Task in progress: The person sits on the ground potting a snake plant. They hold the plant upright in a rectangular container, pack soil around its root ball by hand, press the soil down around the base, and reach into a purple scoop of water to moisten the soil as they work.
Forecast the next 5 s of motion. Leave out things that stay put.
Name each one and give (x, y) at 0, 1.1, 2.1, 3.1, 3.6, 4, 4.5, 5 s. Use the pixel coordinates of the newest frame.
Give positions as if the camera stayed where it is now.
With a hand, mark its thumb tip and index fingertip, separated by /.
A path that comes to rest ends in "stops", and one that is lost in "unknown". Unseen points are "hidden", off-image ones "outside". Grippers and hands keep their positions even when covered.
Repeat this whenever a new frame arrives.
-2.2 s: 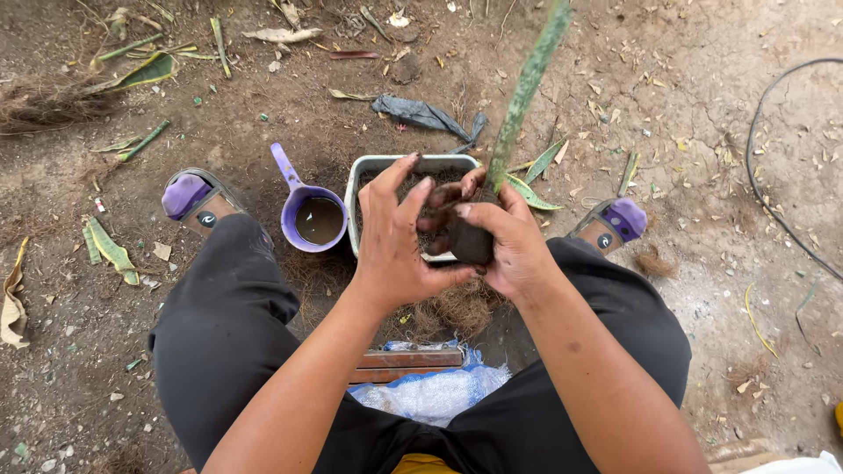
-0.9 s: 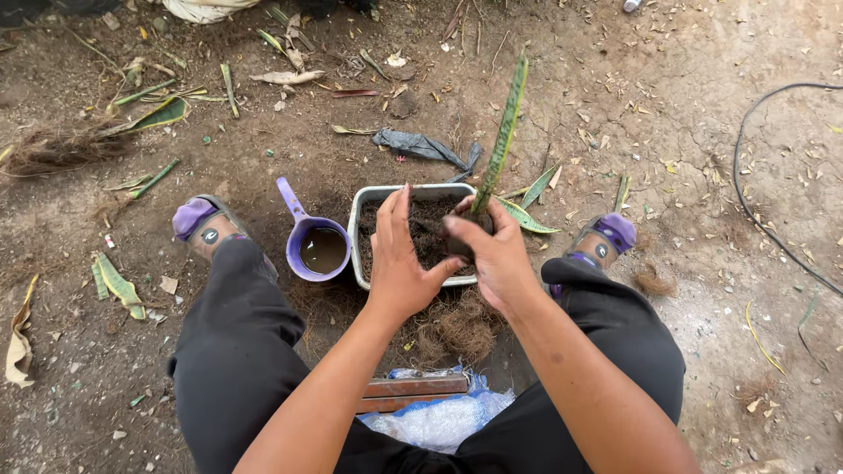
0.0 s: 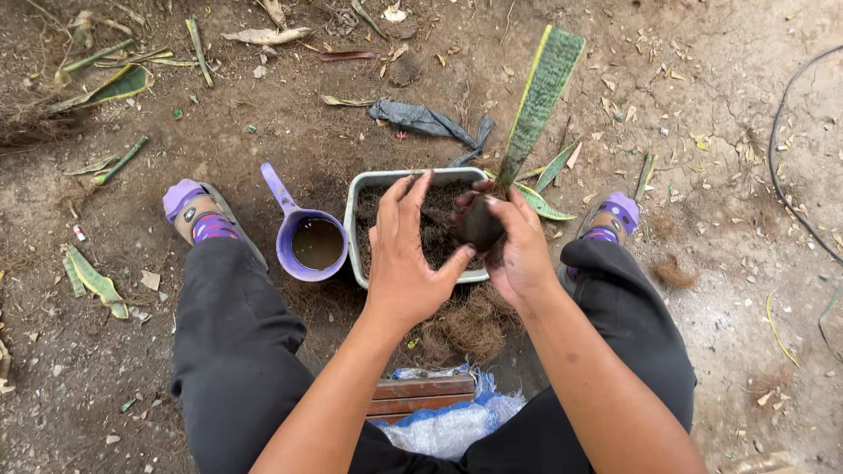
snake plant cutting with soil ball: (511, 165) (491, 167) (500, 188) (480, 195) (491, 192) (475, 186) (500, 191) (501, 189)
left hand: (474, 256)/(426, 173) (457, 277)/(401, 184) (474, 285)/(423, 199) (453, 287)/(416, 186) (471, 278)/(434, 199) (464, 291)/(403, 184) (466, 279)/(413, 192) (474, 283)/(413, 196)
right hand: (491, 206)/(486, 191) (455, 221)/(464, 196) (460, 228)/(466, 218) (456, 229)/(442, 214) (454, 222)/(461, 212) (459, 221)/(454, 213) (465, 233)/(479, 212) (467, 237)/(476, 217)

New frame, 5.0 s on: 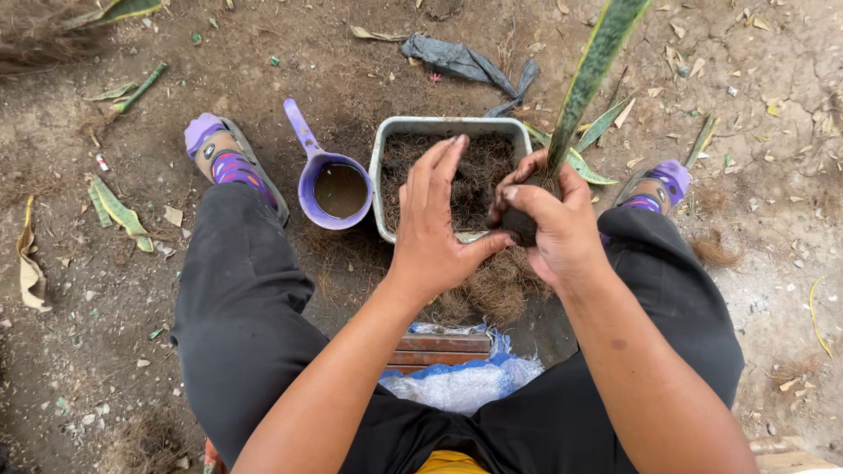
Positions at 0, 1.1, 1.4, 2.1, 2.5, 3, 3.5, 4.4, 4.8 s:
snake plant cutting with soil ball: (561, 138) (555, 120) (562, 123) (551, 119) (551, 128) (556, 129) (557, 123) (531, 115) (525, 118)
left hand: (518, 243)/(462, 139) (512, 224)/(464, 131) (520, 243)/(466, 145) (512, 254)/(476, 149) (520, 254)/(525, 222) (524, 246)/(489, 167) (520, 239)/(491, 162) (516, 234)/(476, 149) (519, 244)/(482, 158)
right hand: (514, 192)/(526, 169) (528, 166)/(516, 145) (524, 188)/(522, 166) (536, 158)/(526, 148) (522, 185)/(519, 169) (541, 165)/(531, 152) (532, 161)/(528, 151) (516, 153)/(496, 151) (516, 169)/(501, 164)

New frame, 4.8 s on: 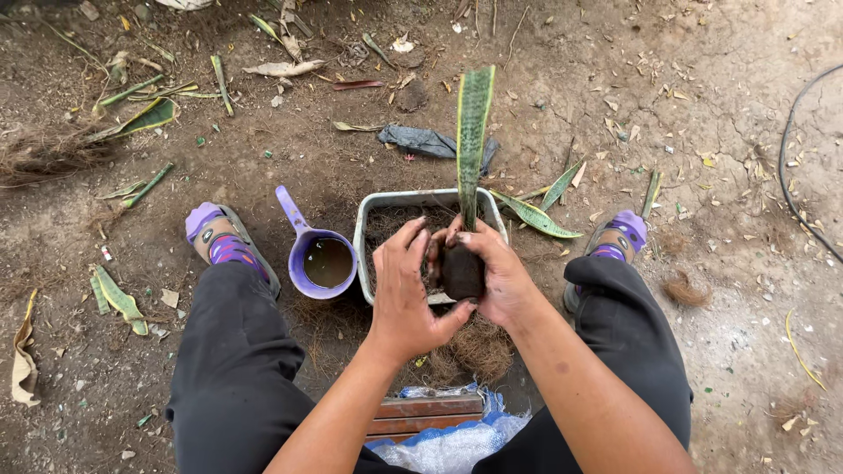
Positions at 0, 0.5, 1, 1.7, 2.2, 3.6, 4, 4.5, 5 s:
snake plant cutting with soil ball: (468, 198) (459, 192) (492, 202) (514, 209) (518, 199) (476, 190) (453, 188) (491, 202) (465, 195)
left hand: (474, 303)/(428, 235) (453, 292)/(407, 215) (466, 297)/(407, 216) (460, 291)/(424, 219) (469, 290)/(416, 211) (460, 281)/(402, 211) (462, 287)/(387, 208) (473, 296)/(411, 218) (455, 280)/(440, 232)
right hand: (466, 239)/(454, 235) (453, 243)/(440, 232) (451, 251)/(458, 232) (475, 239)/(476, 250) (479, 227)/(477, 228) (456, 246)/(453, 214) (459, 241)/(448, 218) (460, 245)/(460, 232) (479, 232)/(456, 218)

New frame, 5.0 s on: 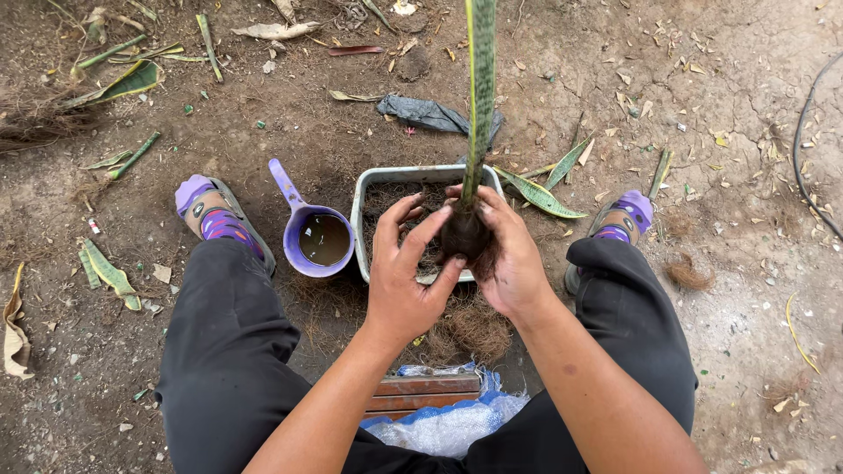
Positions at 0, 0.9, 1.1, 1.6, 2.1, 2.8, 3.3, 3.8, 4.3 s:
snake plant cutting with soil ball: (473, 171) (466, 180) (460, 184) (471, 190) (462, 180) (485, 189) (485, 184) (480, 188) (475, 187)
left hand: (460, 262)/(446, 211) (461, 268)/(452, 221) (464, 269)/(450, 214) (464, 273)/(457, 224) (455, 266)/(444, 212) (456, 270)/(453, 222) (458, 267)/(455, 226) (455, 269)/(455, 227) (452, 270)/(460, 235)
right hand: (487, 212)/(462, 196) (494, 206)/(465, 207) (486, 211)/(467, 204) (484, 210)/(465, 198) (477, 210)/(458, 191) (484, 222)/(463, 210) (482, 219)/(460, 206) (475, 232)/(455, 207) (480, 228)/(459, 207)

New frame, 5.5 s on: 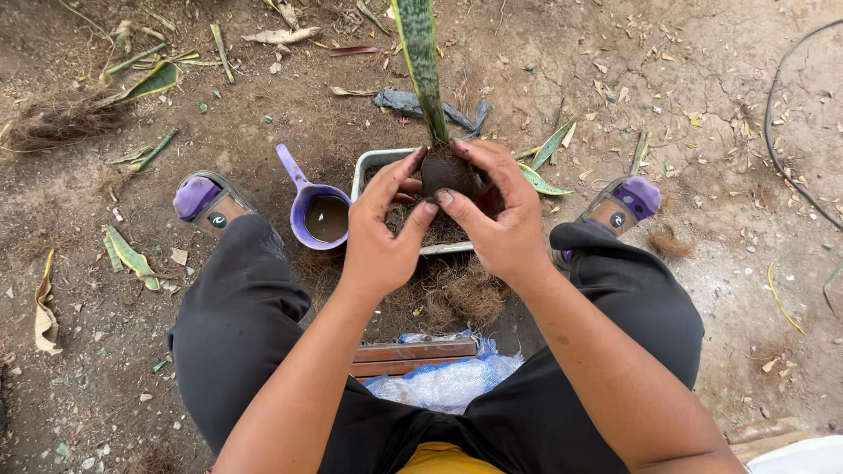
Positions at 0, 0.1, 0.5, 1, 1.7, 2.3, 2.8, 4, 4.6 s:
snake plant cutting with soil ball: (433, 116) (428, 121) (391, 138) (390, 161) (393, 168) (382, 169) (394, 162) (379, 168) (365, 162)
left hand: (434, 206)/(420, 155) (423, 200)/(419, 152) (392, 186)/(403, 160) (397, 204)/(420, 173) (403, 209)/(421, 178) (384, 216)/(401, 177) (392, 198)/(402, 172) (365, 182)/(384, 171) (380, 176)/(381, 169)
right hand: (444, 197)/(457, 147) (448, 198)/(453, 150) (430, 218)/(429, 164) (411, 238)/(414, 189) (409, 238)/(415, 193) (396, 243)/(405, 195) (395, 241)/(416, 187) (398, 234)/(418, 182) (390, 231)/(433, 160)

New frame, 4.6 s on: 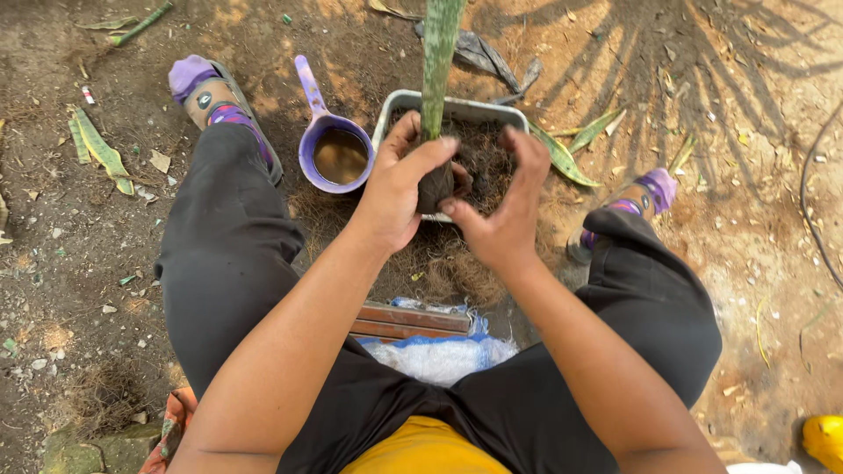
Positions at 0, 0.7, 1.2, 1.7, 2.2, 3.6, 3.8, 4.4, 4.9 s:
snake plant cutting with soil ball: (432, 116) (413, 68) (454, 96) (454, 177) (449, 180) (437, 224) (445, 225) (408, 202) (419, 160)
left hand: (447, 139)/(447, 128) (450, 98)/(443, 82) (497, 136)/(496, 130) (531, 162)/(540, 161) (510, 157)/(535, 157) (510, 167)/(530, 123) (506, 168)/(525, 128) (481, 137)/(503, 102) (491, 122)/(501, 88)
right hand: (440, 205)/(512, 132) (493, 170)/(547, 101) (574, 140)/(525, 112) (619, 134)/(559, 100) (631, 117)/(558, 81) (506, 149)/(483, 150) (512, 144)/(480, 147) (482, 140)/(468, 153) (522, 118)/(476, 135)

